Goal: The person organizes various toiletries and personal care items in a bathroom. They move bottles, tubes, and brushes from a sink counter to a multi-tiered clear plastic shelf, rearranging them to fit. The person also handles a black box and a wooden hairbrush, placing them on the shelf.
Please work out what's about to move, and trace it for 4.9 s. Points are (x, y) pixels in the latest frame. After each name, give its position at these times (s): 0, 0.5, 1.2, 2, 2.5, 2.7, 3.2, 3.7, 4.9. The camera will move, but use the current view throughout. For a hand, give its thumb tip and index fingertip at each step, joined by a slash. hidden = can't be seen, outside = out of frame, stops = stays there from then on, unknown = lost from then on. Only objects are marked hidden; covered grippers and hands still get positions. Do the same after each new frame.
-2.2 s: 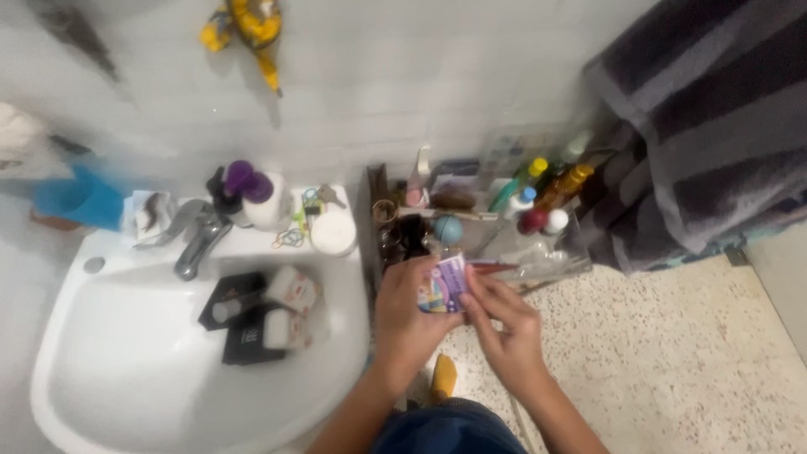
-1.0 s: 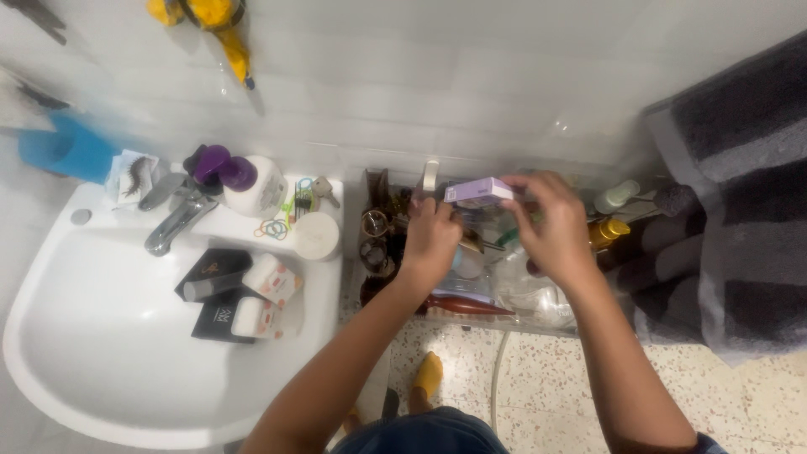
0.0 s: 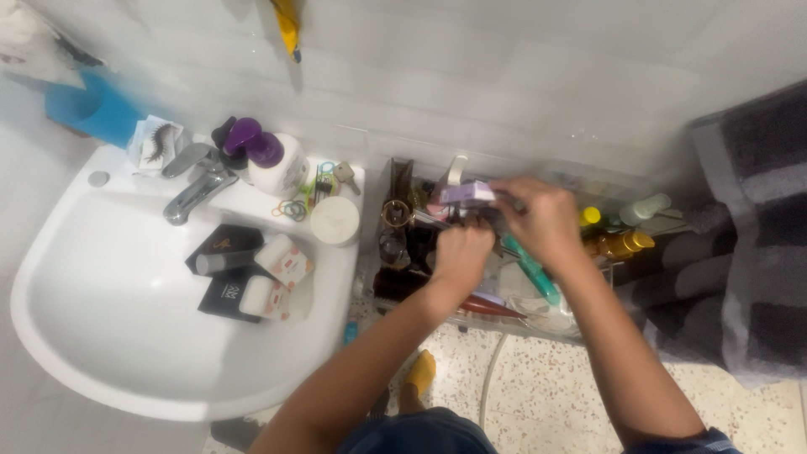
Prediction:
small purple carton: (467, 193) (455, 195) (465, 196) (500, 194) (506, 199) (502, 198) (507, 206) stops
green tube: (531, 269) (531, 269) (531, 269) hidden hidden hidden (539, 264) (531, 264) (497, 234)
left hand: (471, 244)/(476, 232) (442, 209)/(436, 214) (447, 198)/(439, 193) (479, 200)/(471, 189) (469, 201)/(473, 192) (466, 198)/(466, 206) (479, 220)/(481, 226) (498, 268)/(506, 269) (450, 208)/(450, 206)
right hand: (496, 196)/(493, 184) (469, 202)/(471, 199) (492, 203)/(484, 191) (497, 251)/(500, 212) (492, 237)/(492, 216) (497, 222)/(503, 210) (543, 252)/(539, 241) (524, 280)/(526, 267) (495, 243)/(498, 235)

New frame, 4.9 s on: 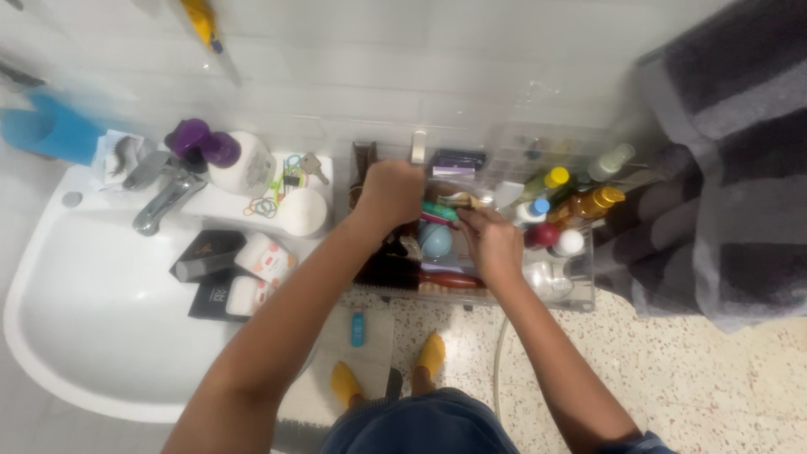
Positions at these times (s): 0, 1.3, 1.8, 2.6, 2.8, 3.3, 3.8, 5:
green tube: (440, 212) (452, 219) (451, 218) (425, 219) stops
light blue bulb syringe: (435, 240) (494, 251) (491, 235) (488, 230) (493, 224) stops
round wooden hairbrush: (426, 277) (426, 277) (426, 277) (426, 277) (426, 277) (426, 277) (393, 286) (433, 271)
left hand: (409, 192)/(410, 190) (405, 223)/(404, 208) (409, 216)/(407, 206) (461, 236)/(459, 242) (460, 233)/(460, 239) (470, 281)/(466, 277) (481, 295)/(471, 298) (434, 257)/(456, 248)
right hand: (458, 222)/(460, 214) (501, 266)/(493, 240) (518, 238)/(485, 231) (499, 237)/(498, 235) (510, 239)/(513, 238) (486, 252)/(498, 246) (502, 289)/(497, 281) (505, 266)/(480, 253)

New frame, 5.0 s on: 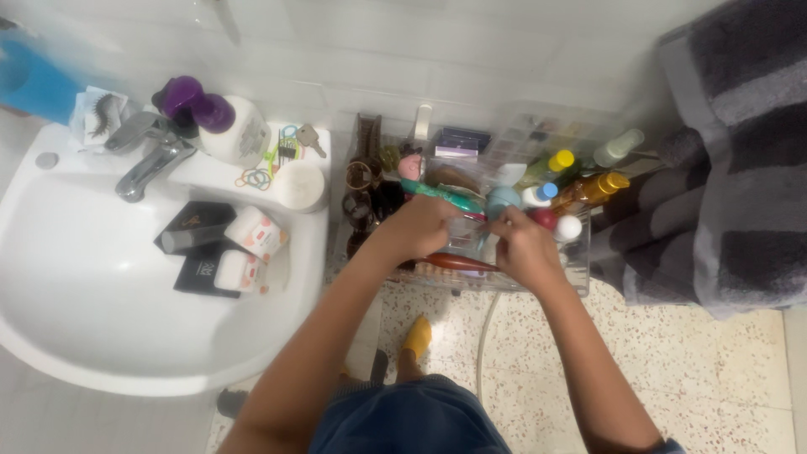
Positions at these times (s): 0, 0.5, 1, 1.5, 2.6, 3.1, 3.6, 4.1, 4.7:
white container with orange print: (238, 272) (238, 272) (233, 252) (221, 258) (336, 274) (458, 231) (457, 226) (451, 225) (446, 226)
white container with orange print: (255, 233) (255, 233) (249, 211) (244, 220) (401, 344) (507, 325) (528, 301) (518, 274) (530, 267)
left hand: (438, 228)/(461, 221) (341, 300)/(334, 237) (193, 278)/(167, 265) (180, 286)/(155, 274) (276, 322)/(286, 288) (442, 274)/(442, 232) (456, 250)/(456, 219) (450, 240)/(444, 216) (438, 241)/(438, 217)
right hand: (508, 242)/(483, 228) (368, 256)/(323, 233) (184, 251)/(199, 207) (156, 267)/(185, 222) (393, 332)/(340, 352) (518, 303)/(500, 269) (561, 270)/(505, 274) (553, 276)/(521, 261) (539, 277)/(540, 260)

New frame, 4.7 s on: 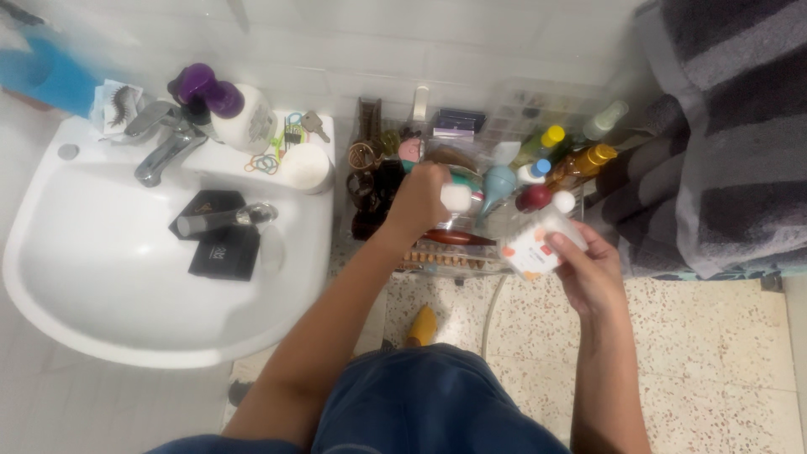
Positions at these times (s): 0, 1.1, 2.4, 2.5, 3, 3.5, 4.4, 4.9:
white container with orange print: (455, 201) (466, 219) (432, 241) (441, 223) (454, 202) (434, 188) stops
white container with orange print: (542, 245) (432, 366) (455, 326) (456, 320) (449, 297) (447, 242) hidden hidden
left hand: (448, 210)/(447, 185) (439, 214)/(446, 207) (419, 263)/(416, 234) (435, 226)/(432, 208) (446, 215)/(441, 190) (404, 297)/(405, 285) (384, 254)/(384, 245) (394, 188)/(394, 183)
right hand: (553, 237)/(554, 223) (425, 380)/(445, 348) (452, 338)/(466, 313) (452, 334)/(466, 309) (445, 308)/(456, 284) (444, 249)/(462, 235) (401, 222)/(417, 211) (458, 213)/(470, 224)

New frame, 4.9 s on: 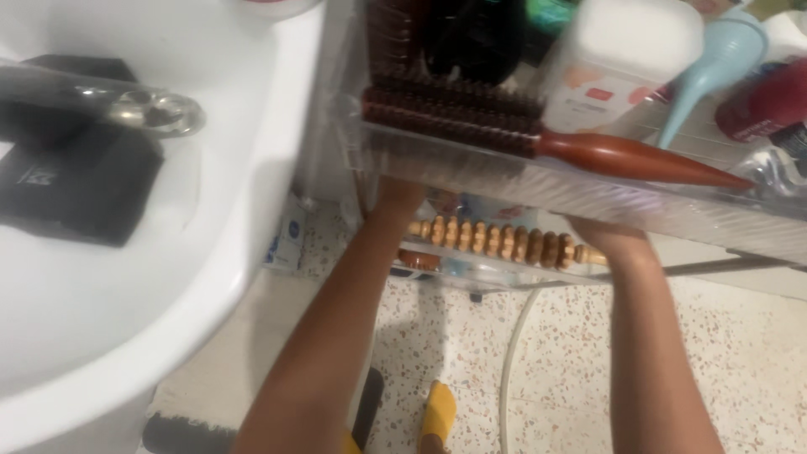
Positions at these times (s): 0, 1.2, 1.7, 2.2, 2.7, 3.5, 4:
clear glass bottle with silver cap: (95, 100) (95, 100) (95, 100) (95, 100) outside outside hidden
black box with white lettering: (76, 180) (76, 180) (76, 180) (76, 180) (31, 180) (28, 214) (27, 236)
left hand: (424, 144)/(421, 140) (477, 196)/(480, 201) (454, 228)/(458, 217) unknown
right hand: (551, 181)/(565, 206) (609, 133)/(622, 149) (576, 175)/(586, 174) (356, 429)/(321, 328) unknown

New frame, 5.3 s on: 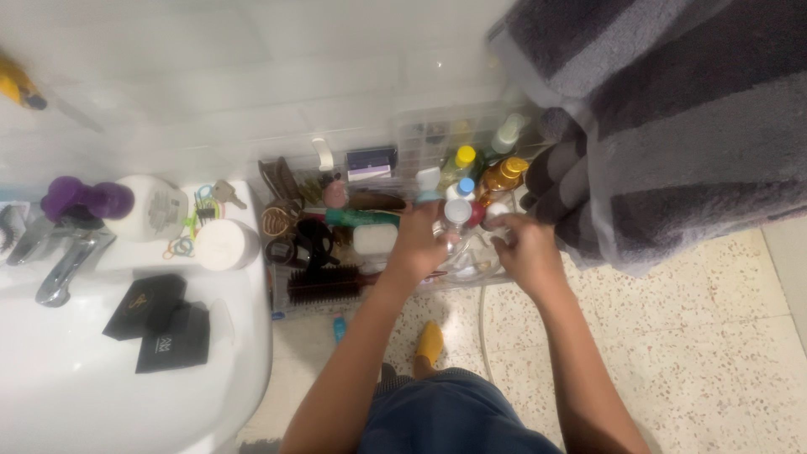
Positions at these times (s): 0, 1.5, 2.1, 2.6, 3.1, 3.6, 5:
light blue bulb syringe: (429, 199) (432, 203) (376, 241) (338, 205) (368, 217) (393, 233) (423, 190)
white container with orange print: (375, 241) (375, 241) (375, 241) (375, 241) (383, 246) (428, 259) (415, 248)
clear glass bottle with silver cap: (455, 224) (473, 217) (449, 208) (439, 215) stops
left hand: (459, 235)/(450, 208) (423, 255)/(420, 231) (316, 266)/(323, 250) (263, 253)/(263, 236) (285, 252)/(286, 241) (331, 246)/(336, 246) (390, 178)/(395, 174)
right hand: (494, 238)/(488, 222) (451, 232)/(459, 210) (433, 219)/(442, 199) (394, 245)/(398, 230) (382, 263)/(382, 226) (435, 277)/(418, 247) (422, 172)/(422, 165)

